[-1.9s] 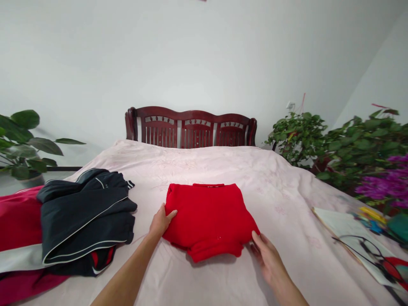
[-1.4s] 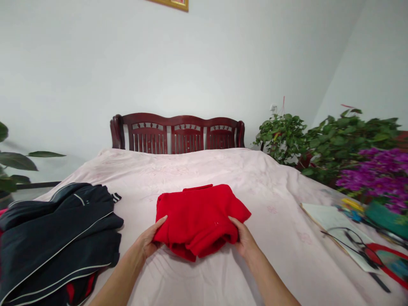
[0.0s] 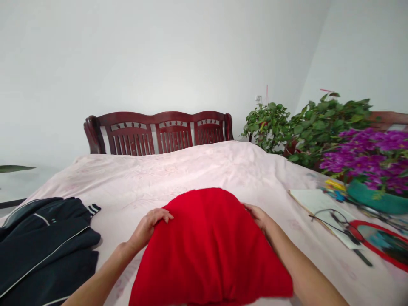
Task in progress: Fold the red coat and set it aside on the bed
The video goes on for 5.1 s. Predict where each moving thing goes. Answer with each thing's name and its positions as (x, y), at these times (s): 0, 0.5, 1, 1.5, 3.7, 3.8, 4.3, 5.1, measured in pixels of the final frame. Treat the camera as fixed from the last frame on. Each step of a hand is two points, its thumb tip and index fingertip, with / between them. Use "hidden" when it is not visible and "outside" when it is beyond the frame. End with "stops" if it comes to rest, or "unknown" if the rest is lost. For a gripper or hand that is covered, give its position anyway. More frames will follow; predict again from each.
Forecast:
red coat: (210, 248) (208, 249) (228, 205) (239, 197) (248, 188) stops
left hand: (164, 220)/(165, 222) (153, 233)/(158, 228) (189, 199)/(188, 196) (212, 206)/(202, 198) (168, 298)/(169, 266) (168, 303)/(168, 271) outside outside

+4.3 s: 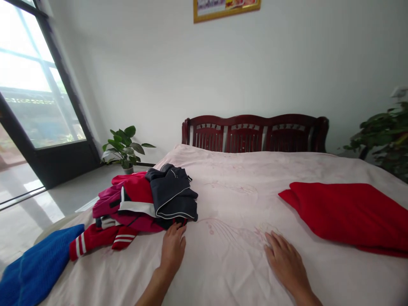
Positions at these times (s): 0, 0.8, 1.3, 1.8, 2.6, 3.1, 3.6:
navy jacket with white piping: (173, 194) (173, 194) (173, 194) (173, 194) (172, 189) (173, 190) (242, 233)
left hand: (182, 234)/(189, 225) (185, 236)/(190, 228) (185, 236)/(190, 228) (185, 235)/(190, 228) (177, 203)/(177, 196) (168, 187)/(169, 185) (232, 237)/(237, 224)
right hand: (270, 245)/(267, 234) (271, 242)/(268, 234) (272, 242)/(268, 233) (272, 243)/(268, 234) (273, 245)/(268, 235) (274, 246)/(268, 236) (297, 240)/(291, 233)

